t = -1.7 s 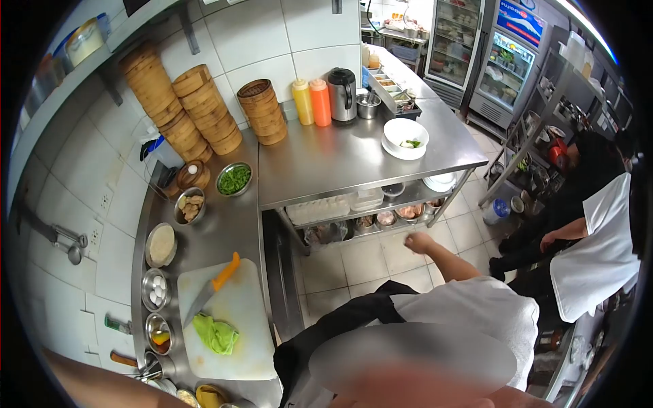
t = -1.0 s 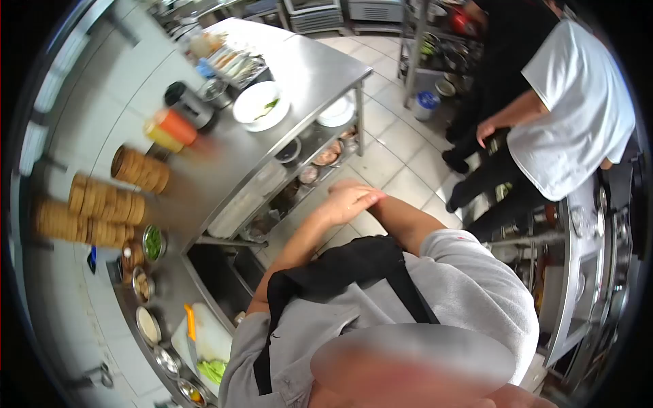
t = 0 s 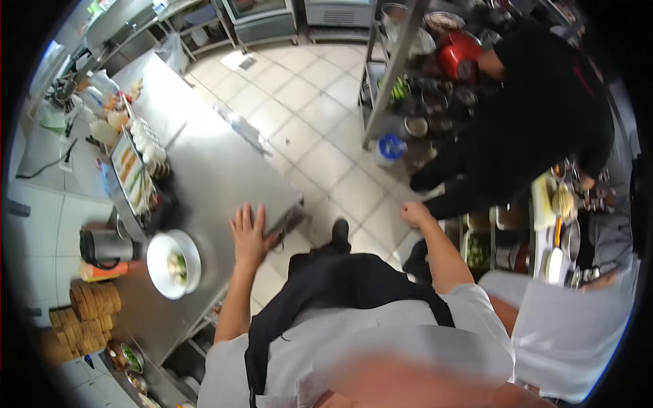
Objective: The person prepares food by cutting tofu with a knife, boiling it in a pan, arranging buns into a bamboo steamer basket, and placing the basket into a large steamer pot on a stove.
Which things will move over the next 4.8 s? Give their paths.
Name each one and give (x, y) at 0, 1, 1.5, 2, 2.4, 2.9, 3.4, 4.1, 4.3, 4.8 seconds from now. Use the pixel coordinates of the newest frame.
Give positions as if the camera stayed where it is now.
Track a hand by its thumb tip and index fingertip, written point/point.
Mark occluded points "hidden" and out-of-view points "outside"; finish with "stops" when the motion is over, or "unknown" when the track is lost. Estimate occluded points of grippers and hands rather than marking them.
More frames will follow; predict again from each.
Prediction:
glass refrigerator door: (257, 8) (257, 8) (257, 8) (257, 8) outside outside outside stops
left hand: (271, 235)/(261, 207) (296, 114)/(291, 118) (247, 70)/(246, 76) (232, 42)/(229, 47) (238, 16)/(236, 21) outside (227, 2)/(219, 5) (236, 2)/(233, 5) outside outside
right hand: (401, 212)/(402, 211) (342, 74)/(343, 77) (287, 31)/(289, 34) outside outside outside outside outside outside outside

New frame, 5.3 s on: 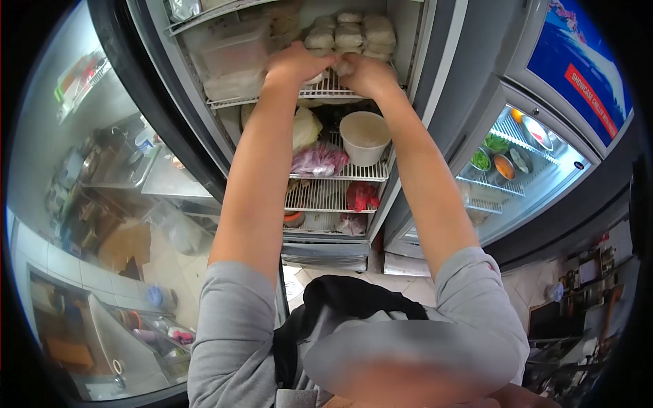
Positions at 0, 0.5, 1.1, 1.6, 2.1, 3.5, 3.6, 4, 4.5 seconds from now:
clear plastic bun packet: (313, 75) (287, 41) (235, 144) (267, 239) (327, 346) outside outside hidden hidden
clear plastic bun packet: (344, 67) (319, 44) (248, 140) (276, 228) (362, 346) hidden hidden hidden hidden
left hand: (329, 64)/(294, 51) (303, 50)/(299, 49) (216, 149)/(241, 124) (253, 252)/(271, 214) (347, 365)/(334, 345) outside outside unknown
right hand: (341, 79)/(346, 59) (315, 73)/(333, 44) (364, 36)/(357, 26) (348, 133)/(328, 109) (384, 352)/(364, 347) (321, 379)/(315, 375) (314, 391)/(307, 390) outside outside

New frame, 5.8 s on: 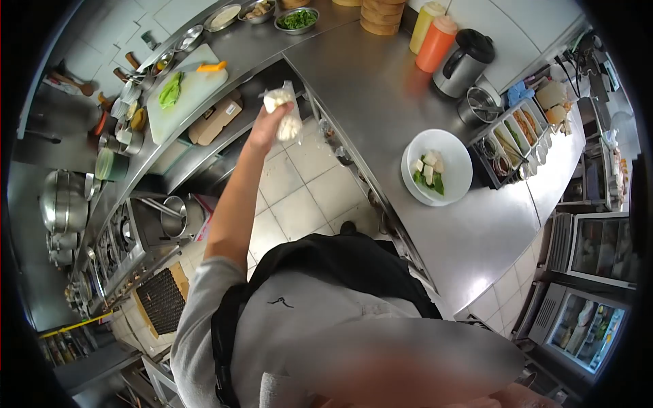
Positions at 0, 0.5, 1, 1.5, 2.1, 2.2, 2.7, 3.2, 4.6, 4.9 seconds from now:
clear plastic bun packet: (284, 114) (286, 44) (311, 41) (361, 70) (360, 71) (360, 71) (360, 71) (362, 71) (300, 52) (293, 60)
clear plastic bun packet: hidden hidden (335, 230) (389, 91) stops
round bamboo steamer basket: hidden hidden hidden hidden outside outside (310, 18) (312, 23) (245, 7) (245, 7)
left hand: (291, 105)/(292, 101) (293, 33)/(297, 36) (313, 32)/(318, 36) (359, 48)/(361, 33) outside outside (302, 4)/(308, 9) (313, 28)/(316, 20) (275, 44)/(281, 47) (276, 53)/(275, 50)
right hand: (415, 245)/(415, 244) (378, 249)/(382, 250) (333, 213)/(342, 212) (357, 91)/(365, 78) (375, 98)/(384, 92) (379, 99)/(388, 94) (385, 58)/(394, 55) (357, 63)/(377, 62) (291, 45)/(308, 46) (278, 50)/(308, 49)

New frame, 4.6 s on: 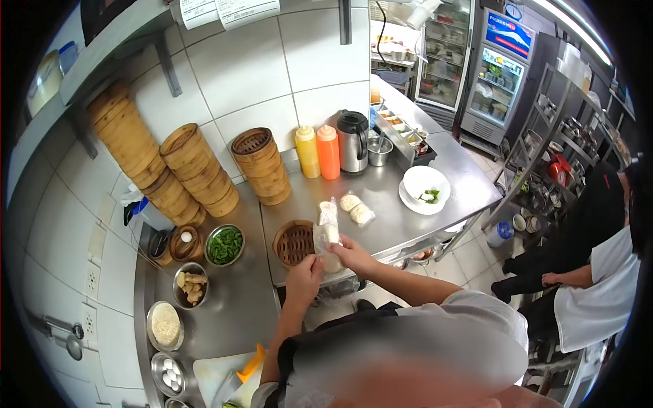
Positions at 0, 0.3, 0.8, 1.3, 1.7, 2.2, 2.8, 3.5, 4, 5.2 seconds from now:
clear plastic bun packet: (328, 248) (337, 256) (331, 244) (314, 223) (290, 207) (295, 223) (252, 215) (246, 268) (271, 309) hidden
round bamboo steamer basket: (297, 244) (297, 244) (297, 244) (297, 244) (297, 244) (297, 244) (297, 244) (298, 242) (291, 259) outside
round white bun: hidden hidden hidden hidden hidden hidden (293, 239) (286, 237) (278, 249) outside
round white bun: hidden hidden hidden hidden hidden hidden (301, 229) (306, 238) (300, 245) outside
green cloth: outside outside outside outside outside outside outside outside outside (201, 345)
left hand: (322, 260)/(318, 260) (328, 265)/(323, 266) (309, 241)/(306, 241) (292, 232)/(292, 224) (277, 202)/(276, 189) (281, 215)/(280, 213) (233, 202)/(234, 199) (291, 246)/(273, 234) (277, 271)/(275, 275) outside
right hand: (326, 248)/(324, 239) (333, 259)/(331, 238) (329, 252)/(323, 226) (323, 225)/(314, 212) (302, 214)/(290, 194) (298, 214)/(299, 215) (298, 232)/(297, 217) (312, 237)/(297, 225) (300, 232)/(294, 226) (203, 389)/(181, 371)

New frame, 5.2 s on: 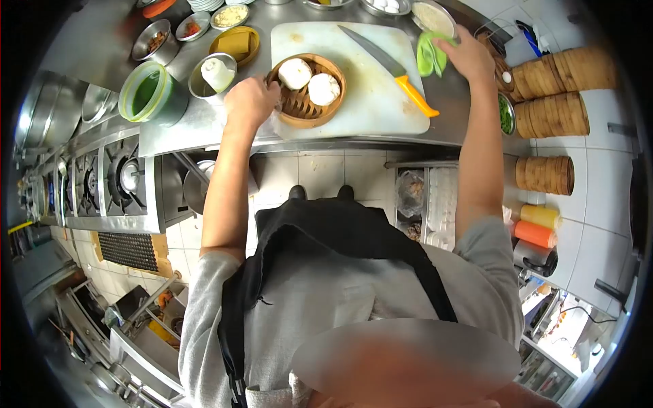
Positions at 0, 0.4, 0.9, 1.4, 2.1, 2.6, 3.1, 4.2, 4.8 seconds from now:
clear plastic bun packet: hidden (227, 78) (231, 85) (429, 49) hidden hidden hidden hidden hidden
clear plastic bun packet: (500, 216) (500, 216) (500, 216) (500, 216) (500, 216) (475, 188) (446, 118) (350, 78) (355, 54)
round white bun: (323, 89) (321, 88) (330, 72) (339, 72) (339, 72) (339, 72) (339, 72) hidden hidden
green cloth: (432, 53) (438, 71) stops
left hand: (275, 86)/(262, 82) (293, 88)/(296, 57) (306, 85)/(291, 52) (357, 70)/(340, 29) (415, 121)/(414, 104) (471, 164)/(468, 146) (454, 159)/(458, 125) (344, 81)/(337, 77) (307, 55)/(310, 53)
right hand: (429, 40)/(445, 28) (323, 103)/(325, 76) (330, 90)/(330, 55) (430, 61)/(426, 61) (515, 171)/(523, 176) (495, 203)/(495, 186) (473, 119)/(472, 107) (349, 96)/(364, 46) (366, 76)/(375, 44)

